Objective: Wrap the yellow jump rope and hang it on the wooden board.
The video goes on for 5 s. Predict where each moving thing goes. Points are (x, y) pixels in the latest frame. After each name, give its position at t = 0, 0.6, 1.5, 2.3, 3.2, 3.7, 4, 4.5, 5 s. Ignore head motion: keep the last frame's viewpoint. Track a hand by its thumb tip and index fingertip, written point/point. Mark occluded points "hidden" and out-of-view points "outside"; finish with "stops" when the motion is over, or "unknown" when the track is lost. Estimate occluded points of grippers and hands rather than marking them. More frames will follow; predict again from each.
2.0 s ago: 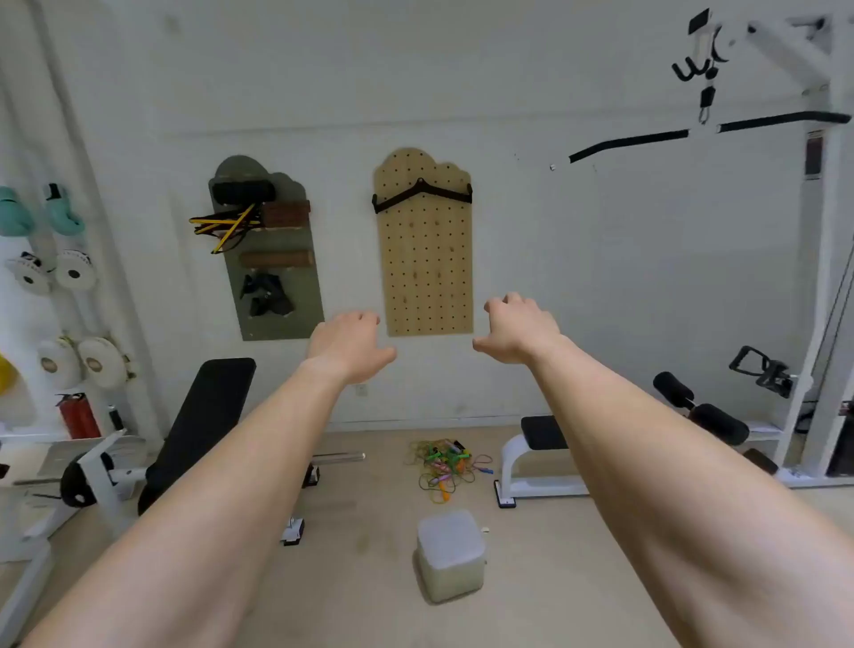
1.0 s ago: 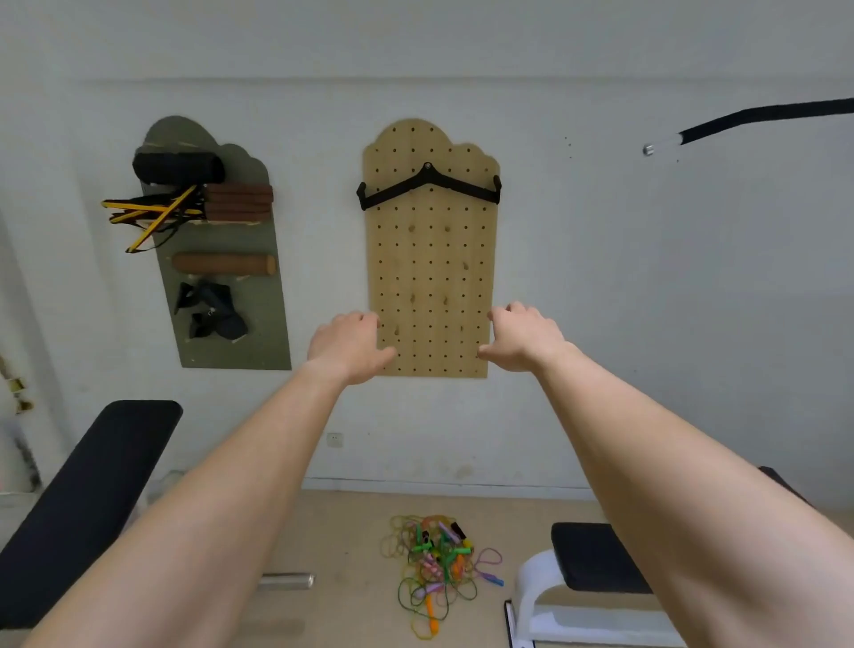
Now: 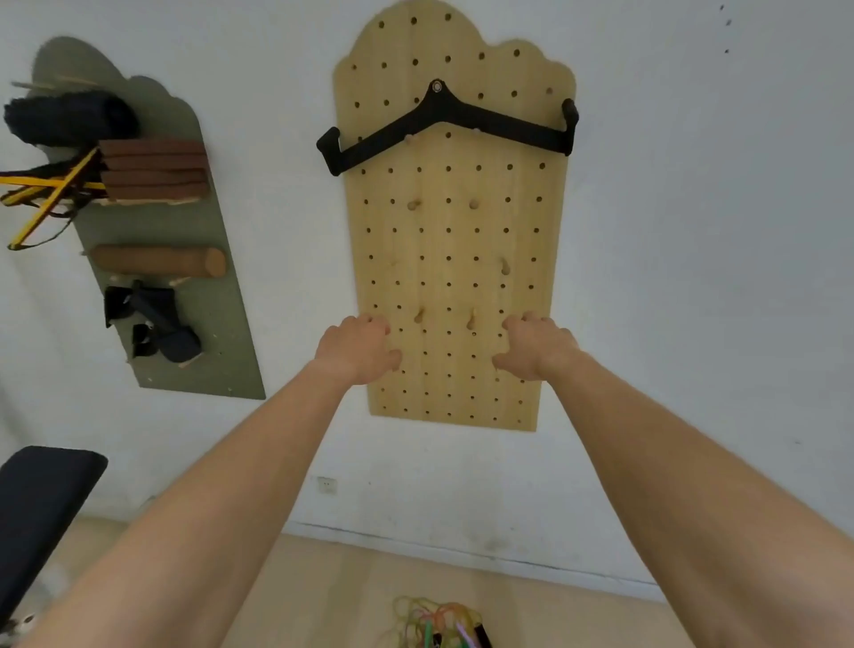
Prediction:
yellow jump rope with green handles: (438, 631) (438, 631) (438, 631) (438, 631) outside outside outside outside outside
left hand: (399, 351)/(384, 326) (372, 338)/(370, 326) (424, 591)/(417, 579) outside outside outside (431, 644)/outside (396, 620)/(403, 634) outside
right hand: (498, 359)/(509, 327) (434, 343)/(451, 322) (445, 587)/(456, 571) outside outside outside outside outside (449, 624)/(442, 627)

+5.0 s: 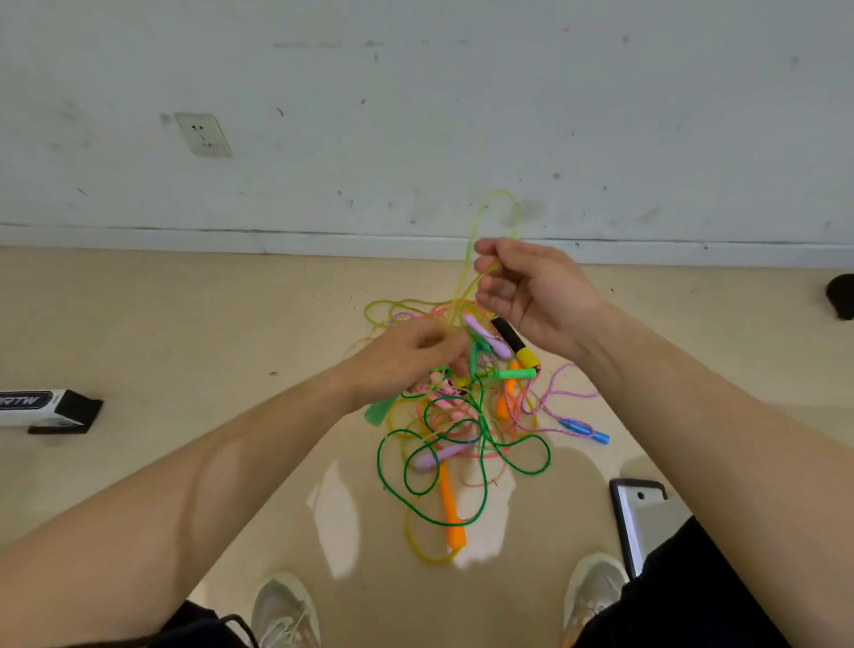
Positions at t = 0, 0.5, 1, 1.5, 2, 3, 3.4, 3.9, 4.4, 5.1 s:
yellow jump rope with green handles: (434, 341) (390, 298) (404, 332) (447, 334) (391, 271) (413, 308) (421, 284) (361, 305) (414, 319) (369, 328)
left hand: (463, 332)/(466, 362) (370, 218)/(385, 238) (403, 297)/(422, 314) (455, 320)/(456, 353) (368, 197)/(380, 208) (407, 270)/(416, 277) (399, 225)/(407, 225) (363, 294)/(377, 293) (412, 283)/(425, 286) (344, 269)/(355, 281)
right hand: (494, 247)/(476, 252) (444, 336)/(435, 416) (471, 309)/(461, 316) (547, 249)/(541, 251) (432, 416)/(424, 427) (523, 275)/(499, 296) (412, 408)/(394, 394) (447, 298)/(436, 314) (522, 269)/(500, 280) (456, 337)/(445, 357)

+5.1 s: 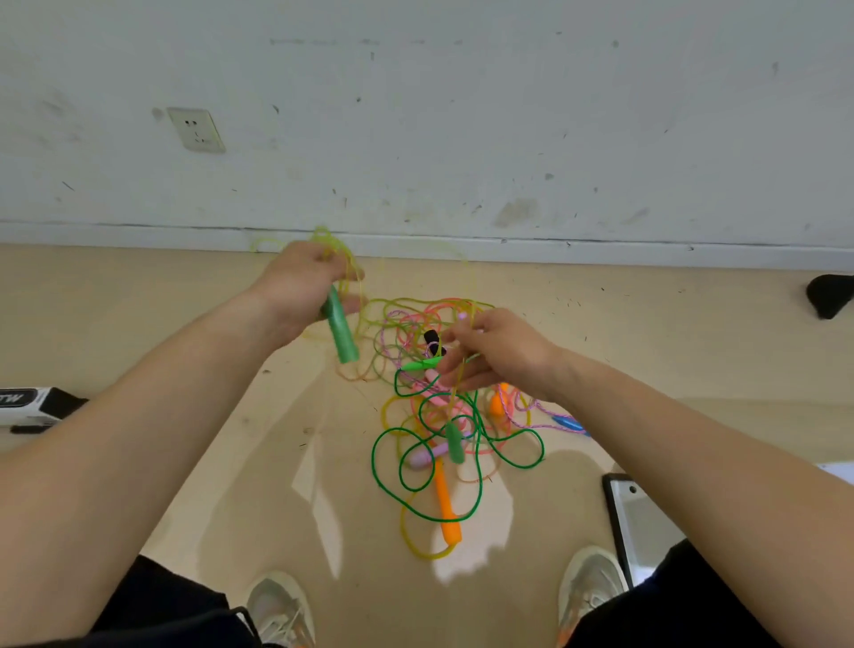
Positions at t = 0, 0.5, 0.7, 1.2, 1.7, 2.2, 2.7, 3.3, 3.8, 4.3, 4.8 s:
yellow jump rope with green handles: (367, 321) (412, 361) (427, 377) (423, 378) (403, 382) (409, 384) (433, 368) (420, 352) (420, 330) (439, 318) (416, 287)
left hand: (343, 259)/(355, 271) (416, 322)/(433, 341) (445, 313)/(474, 325) (453, 331)/(469, 354) (444, 339)/(463, 363) (436, 338)/(462, 345) (436, 313)/(460, 315) (418, 299)/(428, 289) (405, 299)/(410, 270) (418, 286)/(411, 278) (390, 258)/(393, 246)
right hand: (454, 327)/(443, 347) (475, 276)/(462, 289) (483, 270)/(469, 283) (514, 263)/(500, 284) (447, 315)/(466, 349) (461, 308)/(462, 299) (447, 317)/(452, 327) (429, 330)/(422, 340) (430, 325)/(403, 330) (389, 384)/(420, 299) (422, 332)/(416, 368)

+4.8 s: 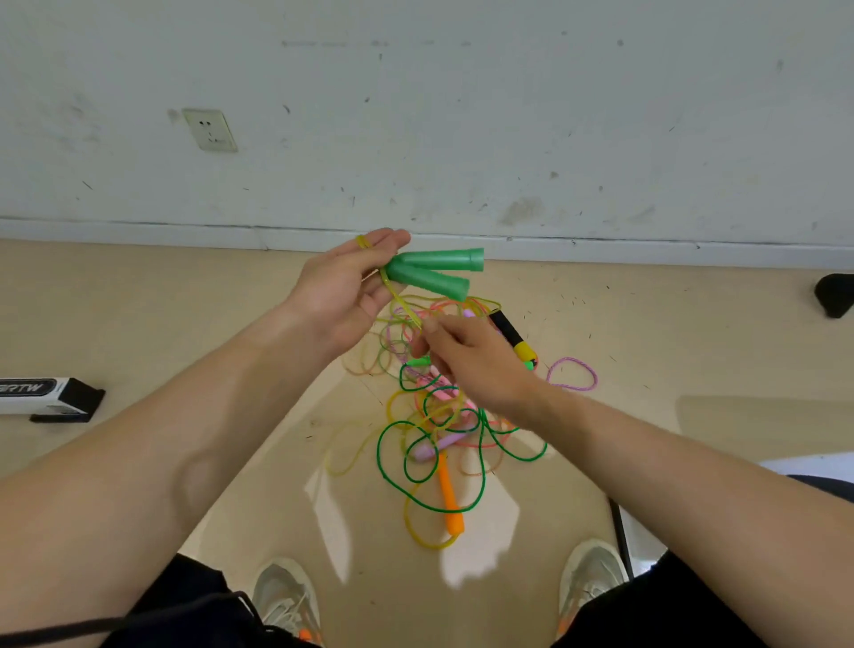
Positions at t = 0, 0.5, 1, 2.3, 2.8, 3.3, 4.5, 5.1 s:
yellow jump rope with green handles: (420, 277) (423, 340) (422, 351) (421, 299) (421, 283) (420, 360) (400, 349) (404, 316)
left hand: (395, 249)/(398, 238) (418, 307)/(430, 281) (416, 338)/(435, 306) (414, 283)/(396, 272) (403, 268)/(397, 249) (412, 339)/(436, 311) (403, 334)/(420, 304) (398, 297)/(394, 273)
right hand: (426, 320)/(419, 354) (446, 321)/(448, 337) (440, 320)/(450, 340) (420, 345)/(402, 327) (436, 317)/(422, 358) (447, 342)/(457, 363) (439, 325)/(433, 349) (411, 337)/(410, 367)

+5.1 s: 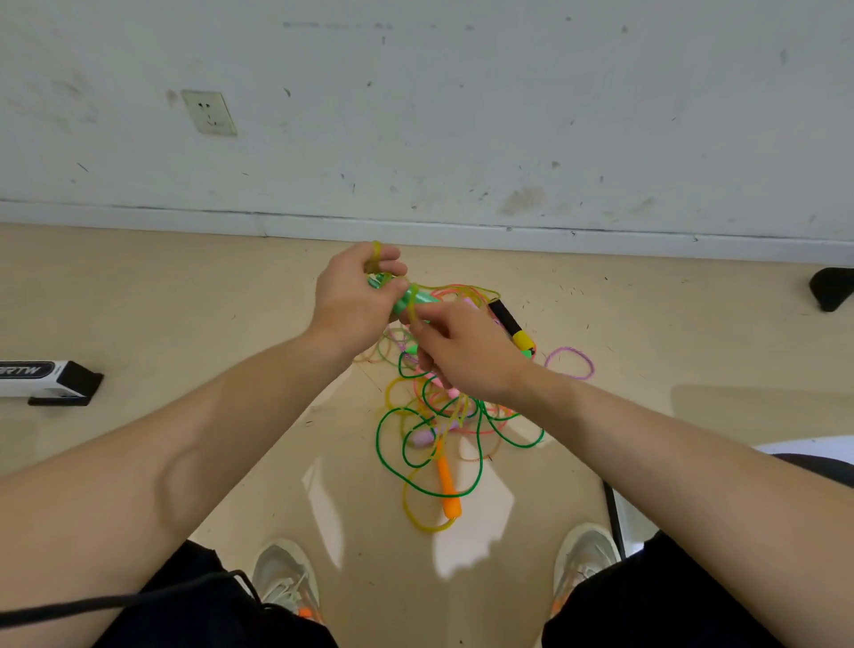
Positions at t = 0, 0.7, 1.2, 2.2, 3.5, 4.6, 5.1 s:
yellow jump rope with green handles: (407, 297) (420, 290) (424, 307) (403, 315) (411, 316) (402, 290) (418, 287)
left hand: (402, 278)/(398, 254) (412, 278)/(392, 263) (415, 295)/(425, 270) (405, 292)/(397, 260) (402, 318)/(415, 275) (404, 292)/(397, 233) (414, 272)/(388, 246)
right hand: (415, 317)/(413, 347) (418, 322)/(413, 341) (446, 333)/(478, 345) (421, 322)/(423, 345) (450, 333)/(450, 338) (431, 320)/(410, 334) (399, 362)/(399, 387)

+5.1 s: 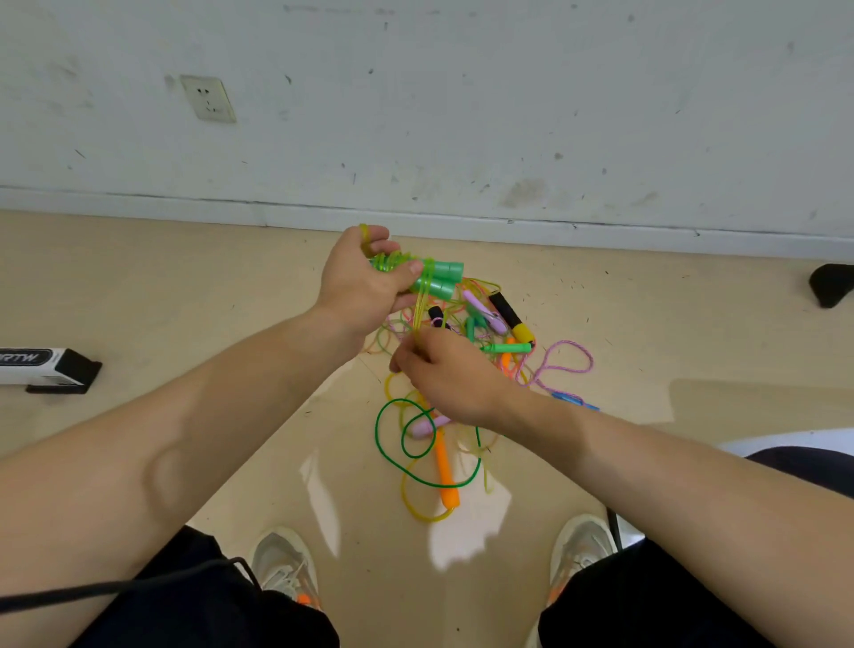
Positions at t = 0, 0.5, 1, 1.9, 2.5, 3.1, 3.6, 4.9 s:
yellow jump rope with green handles: (420, 275) (418, 273) (413, 293) (412, 278) (421, 282) (426, 297) (431, 310) (416, 282)
left hand: (417, 260)/(390, 234) (428, 264)/(393, 243) (409, 301)/(420, 250) (432, 287)/(403, 235) (422, 265)/(387, 250) (428, 288)/(426, 253) (443, 313)/(436, 254) (428, 269)/(394, 254)
right hand: (400, 350)/(400, 375) (409, 332)/(408, 368) (451, 301)/(456, 326) (432, 297)/(427, 307) (419, 314)/(416, 325) (451, 319)/(450, 330) (452, 290)/(455, 312) (422, 307)/(431, 342)

